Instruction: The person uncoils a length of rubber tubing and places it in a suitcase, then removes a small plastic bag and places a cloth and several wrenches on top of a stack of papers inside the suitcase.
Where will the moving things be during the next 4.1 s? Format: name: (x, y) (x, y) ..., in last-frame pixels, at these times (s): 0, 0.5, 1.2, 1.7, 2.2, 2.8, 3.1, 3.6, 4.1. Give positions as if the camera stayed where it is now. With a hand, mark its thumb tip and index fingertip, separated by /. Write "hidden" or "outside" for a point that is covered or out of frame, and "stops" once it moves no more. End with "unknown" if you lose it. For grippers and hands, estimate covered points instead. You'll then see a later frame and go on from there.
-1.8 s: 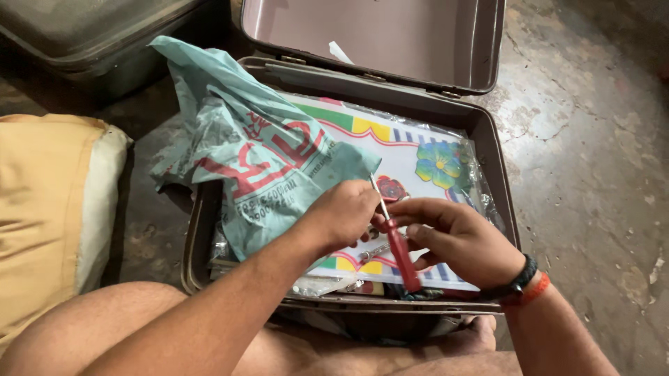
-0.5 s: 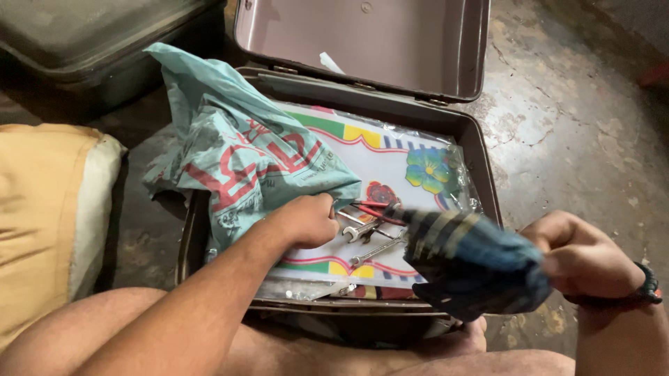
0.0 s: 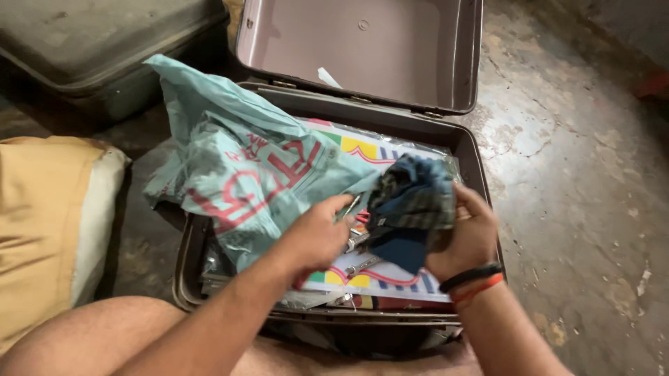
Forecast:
red-handled screwdriver: (332, 232) (334, 254) (371, 229) (412, 223) (384, 245) (362, 241) (374, 231) (364, 235) (361, 211)
blue checked cloth: (408, 212) (399, 234) (388, 222) (439, 207) (414, 217) (395, 188) (450, 170) (378, 201) (426, 198)
left hand: (348, 223)/(351, 213) (342, 257)/(332, 246) (375, 239)/(363, 225) (396, 247)/(391, 239) (374, 259)/(377, 270) (359, 235)/(364, 245) (353, 227)/(367, 250) (370, 248)/(354, 249) (364, 221)/(362, 238)
right hand: (454, 182)/(426, 177) (426, 201)/(394, 197) (400, 199)/(382, 204) (463, 189)/(449, 187) (441, 192)/(421, 197) (413, 188)/(393, 191) (459, 171)/(441, 171) (381, 190)/(373, 189) (442, 177)/(430, 173)

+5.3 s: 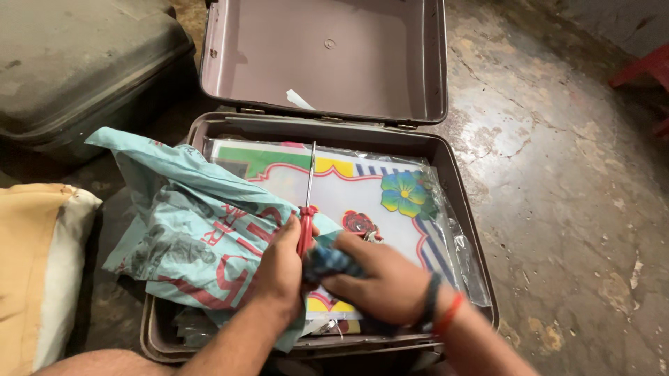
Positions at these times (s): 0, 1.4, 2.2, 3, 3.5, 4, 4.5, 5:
light blue plastic bag with red print: (204, 230) (232, 232) (174, 225) (181, 224) (201, 230) stops
blue checked cloth: (334, 266) (436, 276) (436, 276) (436, 276) (402, 272) (384, 237) (371, 229) (368, 214)
open-ended steel wrench: hidden hidden (338, 264) (335, 235) (339, 210) (344, 222) (356, 238) (365, 241)
left hand: (291, 218)/(311, 231) (414, 321)/(389, 266) (315, 204)/(314, 178) (279, 203)/(285, 194) (333, 234)/(332, 251) (340, 239)/(341, 253) (354, 247)/(351, 265) (364, 260)/(358, 276)
right hand: (337, 279)/(340, 255) (326, 268)/(307, 273) (377, 233)/(359, 233) (342, 242)/(342, 237) (390, 258)/(388, 234) (385, 222)/(377, 231) (388, 192)/(376, 207) (370, 190)/(364, 208)

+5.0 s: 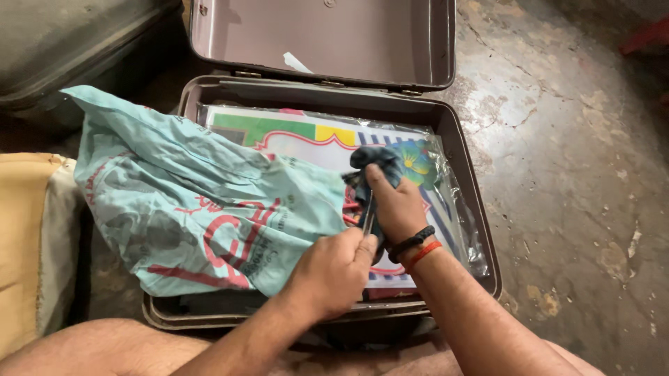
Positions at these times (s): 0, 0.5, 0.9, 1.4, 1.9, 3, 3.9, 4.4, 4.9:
light blue plastic bag with red print: (199, 204) (199, 204) (199, 204) (186, 197) (172, 194) (175, 202) (203, 202) (192, 191) (190, 203)
blue checked cloth: (373, 188) (404, 186) (353, 185) (340, 205) (320, 232) (393, 235) (464, 258) stops
open-ended steel wrench: (369, 217) (376, 204) (351, 203) (320, 203) (289, 202) (301, 201) hidden hidden hidden
left hand: (368, 236)/(361, 252) (362, 220)/(367, 250) (352, 235)/(340, 231) (318, 194)/(328, 198) (272, 151)/(285, 170) (288, 150)/(300, 159) (408, 257)/(411, 247) (250, 174)/(213, 139) (266, 167)/(273, 149)
right hand: (374, 165)/(367, 184) (425, 153)/(387, 159) (349, 192)/(337, 194) (330, 215)/(321, 223) (311, 229)/(308, 249) (391, 247)/(401, 213) (327, 245)/(311, 248) (384, 214)/(379, 213) (357, 220)/(362, 206)

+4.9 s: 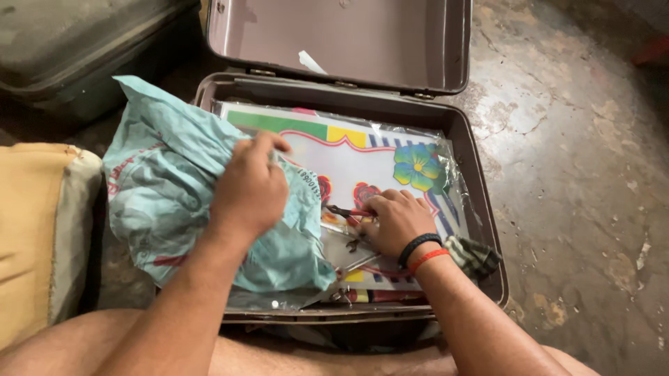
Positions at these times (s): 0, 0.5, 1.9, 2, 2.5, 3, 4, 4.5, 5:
blue checked cloth: (470, 258) (470, 258) (374, 222) (393, 221) (382, 233) (401, 209) (419, 208) (373, 215) (416, 210)
red-handled cutting pliers: (349, 213) (337, 190) (353, 225) (366, 223) (359, 239) (361, 222) (348, 228) (321, 220) (316, 210)
left hand: (274, 166)/(282, 148) (329, 202)/(329, 209) (361, 245)/(351, 248) (364, 248)/(355, 254) (361, 255)/(352, 256) (364, 236)/(361, 245) (372, 229)/(367, 249) (357, 216)/(334, 247) (344, 209)/(328, 238)
right hand: (363, 222)/(368, 208) (352, 208)/(349, 205) (384, 182)/(371, 203) (402, 171)/(383, 193) (368, 196)/(368, 204) (409, 167)/(384, 180) (430, 165)/(405, 174) (373, 185)/(364, 195) (415, 170)/(403, 187)

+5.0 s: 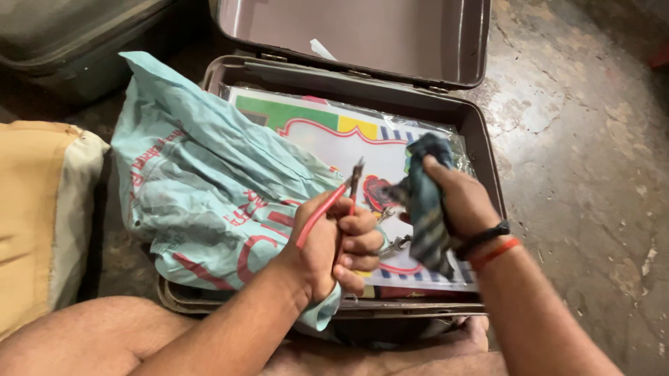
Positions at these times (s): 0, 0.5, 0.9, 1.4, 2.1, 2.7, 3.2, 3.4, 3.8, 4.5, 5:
light blue plastic bag with red print: (214, 186) (214, 186) (217, 181) (212, 172) (219, 170) (204, 171) (218, 185) stops
blue checked cloth: (426, 204) (411, 206) (411, 206) (411, 206) (411, 206) (411, 206) (411, 206) (397, 198) (404, 205) (410, 188) (364, 214)
red-handled cutting pliers: (345, 198) (372, 190) (412, 195) (360, 266) hidden hidden hidden hidden hidden hidden hidden
long steel ring spanner: hidden hidden (347, 221) (347, 221) (353, 208) (357, 198) (394, 171) (367, 178) (357, 169) (385, 215) (380, 153)
left hand: (353, 198)/(336, 228) (355, 208)/(357, 206) (316, 201)/(283, 178) (339, 173)/(313, 183) (336, 174)/(340, 147) (271, 138)/(260, 145) (379, 225)/(367, 236) (368, 205)/(350, 238) (357, 227)/(343, 225) (392, 239)/(368, 260) (349, 180)/(336, 227)
right hand: (427, 163)/(412, 179) (372, 191)/(343, 184) (411, 167)/(394, 183) (351, 259)/(338, 259) (330, 230)/(316, 232) (372, 211)/(374, 209) (403, 170)/(389, 173) (396, 224)/(398, 179) (411, 177)/(390, 166) (414, 166)/(400, 168) (358, 206)/(347, 193)

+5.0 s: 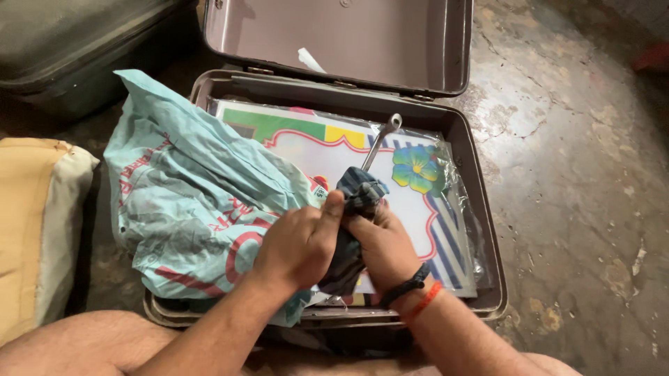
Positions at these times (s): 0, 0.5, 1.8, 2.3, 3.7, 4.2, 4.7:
light blue plastic bag with red print: (207, 201) (198, 194) (211, 200) (211, 200) (198, 189) (193, 177) (204, 187)
blue checked cloth: (351, 225) (335, 229) (404, 183) (398, 205) (394, 224) stops
long steel ring spanner: (368, 165) (298, 175) (363, 227) (369, 218) hidden hidden hidden
left hand: (337, 192)/(328, 237) (294, 152)/(307, 179) (362, 224)/(350, 247) (369, 224)/(350, 249) (358, 220)/(335, 239) (327, 196)/(334, 197) (310, 191)/(294, 151)
right hand: (349, 216)/(338, 204) (325, 256)/(321, 236) (403, 177)/(384, 176) (397, 175)/(385, 186) (342, 242)/(337, 262) (333, 263)/(317, 260) (367, 266)/(367, 264)

